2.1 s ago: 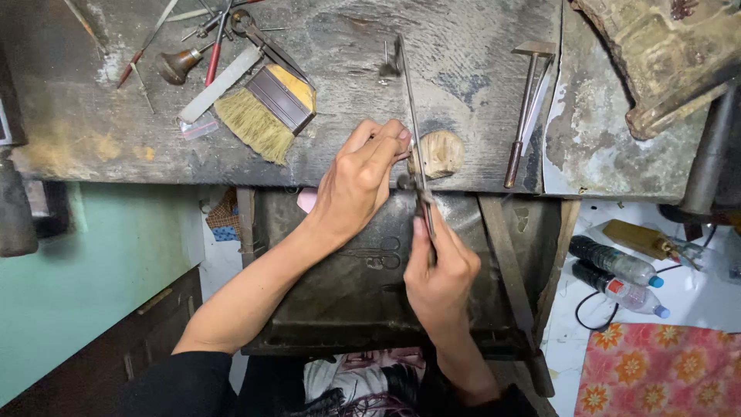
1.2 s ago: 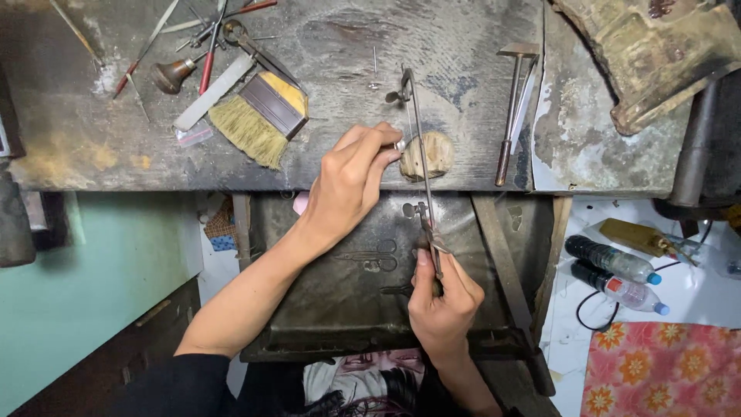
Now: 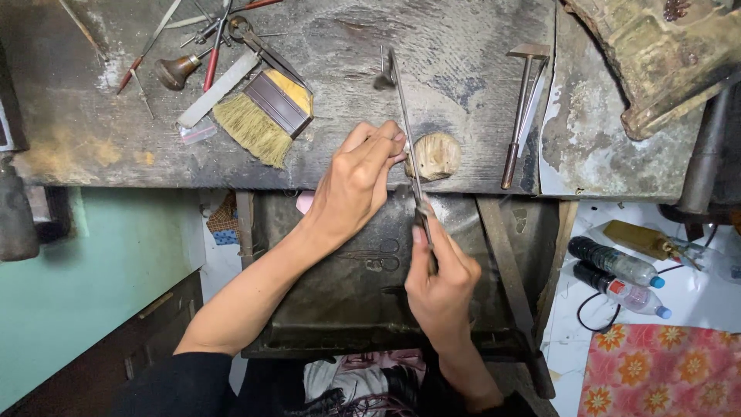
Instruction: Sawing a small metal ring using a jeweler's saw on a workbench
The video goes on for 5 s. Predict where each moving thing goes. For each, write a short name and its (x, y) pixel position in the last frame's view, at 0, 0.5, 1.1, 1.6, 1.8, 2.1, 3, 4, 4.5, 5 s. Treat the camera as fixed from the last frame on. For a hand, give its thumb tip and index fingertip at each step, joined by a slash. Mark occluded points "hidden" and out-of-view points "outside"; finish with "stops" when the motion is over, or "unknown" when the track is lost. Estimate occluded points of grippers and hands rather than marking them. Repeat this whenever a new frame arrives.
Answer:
jeweler's saw: (412, 155) (416, 181) (424, 170) (413, 147) (412, 149) (410, 145) (419, 182) (413, 160) (410, 154) (411, 154)
left hand: (393, 151)/(399, 135) (393, 149)/(397, 131) (404, 150)/(403, 150) (402, 152)/(401, 154) (401, 151)/(401, 155) (401, 148)/(402, 155) (391, 148)/(391, 154) (398, 152)/(398, 152) stops
right hand: (418, 234)/(427, 214) (421, 257)/(427, 231) (427, 245)/(421, 241) (428, 224)/(428, 203) (425, 222)/(425, 201) (423, 224)/(423, 206) (421, 258)/(426, 238) (421, 238)/(429, 213) (422, 230)/(424, 208) (421, 232)/(424, 214)

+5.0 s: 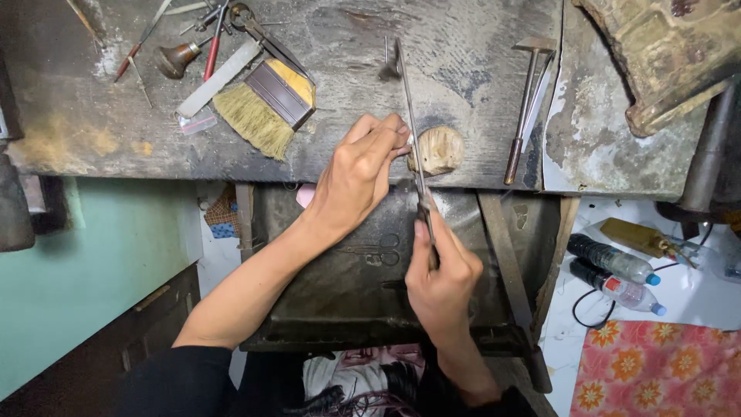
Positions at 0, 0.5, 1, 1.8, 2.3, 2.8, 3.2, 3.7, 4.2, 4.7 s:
jeweler's saw: (416, 148) (420, 171) (429, 176) (420, 155) (417, 155) (419, 161) (420, 177) (431, 178) (420, 164) (419, 158)
left hand: (404, 143)/(405, 147) (395, 144)/(402, 133) (400, 146)/(400, 148) (409, 146)/(408, 146) (408, 146)/(406, 149) (397, 141)/(402, 141) (397, 141)/(403, 130) (405, 145)/(398, 149) (405, 144)/(406, 145) (403, 145)/(402, 143)
right hand: (424, 227)/(428, 209) (422, 250)/(425, 231) (426, 254)/(421, 259) (428, 232)/(431, 209) (423, 231)/(427, 211) (421, 241)/(427, 220) (418, 254)/(427, 232) (429, 256)/(423, 258) (423, 243)/(430, 227) (421, 238)/(429, 222)

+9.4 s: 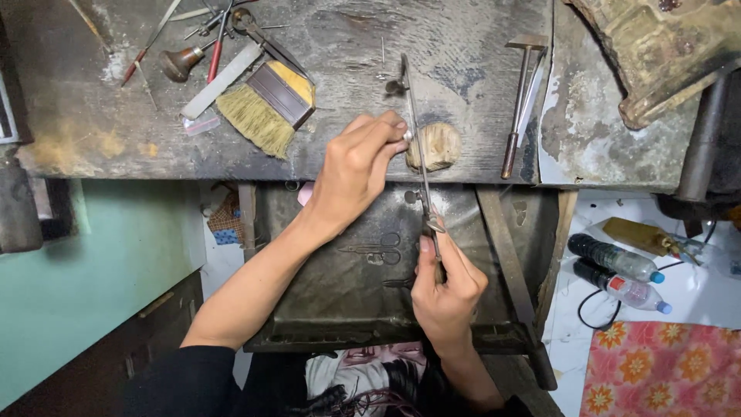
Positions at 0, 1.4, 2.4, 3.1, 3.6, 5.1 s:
left hand: (403, 141)/(398, 142) (391, 139)/(392, 137) (391, 139)/(396, 125) (398, 138)/(395, 142) (390, 138)/(385, 150) (398, 138)/(399, 139)
right hand: (426, 242)/(433, 222) (422, 231)/(428, 205) (427, 247)/(422, 253) (422, 231)/(429, 208) (420, 242)/(426, 212) (431, 236)/(427, 222)

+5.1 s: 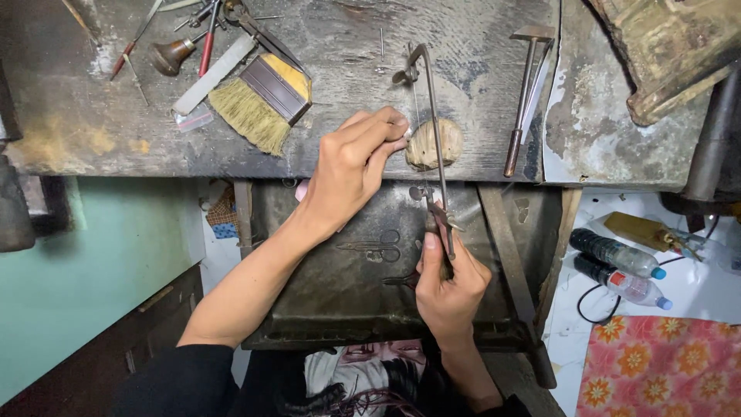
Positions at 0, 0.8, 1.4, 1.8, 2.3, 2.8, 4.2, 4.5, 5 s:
jeweler's saw: (435, 153) (426, 140) (420, 136) (419, 145) (433, 169) (430, 154) (415, 138) (415, 143) (417, 163)
right hand: (432, 237)/(428, 223) (424, 222)/(421, 200) (420, 216)/(416, 196) (420, 224)/(417, 208) (424, 246)/(416, 249) (432, 230)/(421, 223) (415, 217)/(416, 206) (419, 224)/(413, 215) (417, 232)/(411, 233)

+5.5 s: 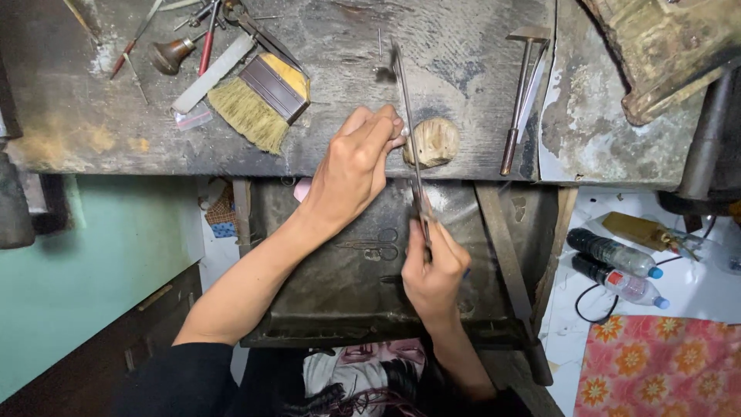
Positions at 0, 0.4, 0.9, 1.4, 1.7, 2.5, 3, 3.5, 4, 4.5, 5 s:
jeweler's saw: (413, 148) (414, 155) (470, 187) (475, 186) (478, 188) (479, 182) (439, 153) (434, 142) (438, 141) (435, 141) (433, 151)
small metal ring: (404, 131) (405, 132) (404, 133) (406, 134) (406, 138) (404, 138) (404, 145) (407, 143) stops
left hand: (401, 135)/(397, 145) (402, 136)/(398, 144) (402, 138)/(396, 137) (405, 141)/(402, 130) (405, 143)/(401, 132) (404, 145)/(404, 131) (401, 147)/(403, 146) (406, 147)/(405, 140) (410, 148)/(404, 151) (410, 152)/(393, 163) (411, 149)/(402, 153)
right hand: (413, 217)/(412, 214) (418, 222)/(412, 209) (440, 243)/(454, 223) (445, 246)/(459, 224) (447, 246)/(458, 225) (440, 254)/(447, 230) (429, 233)/(431, 207) (419, 228)/(422, 203) (422, 225)/(424, 200) (411, 225)/(417, 199) (408, 235)/(414, 209)

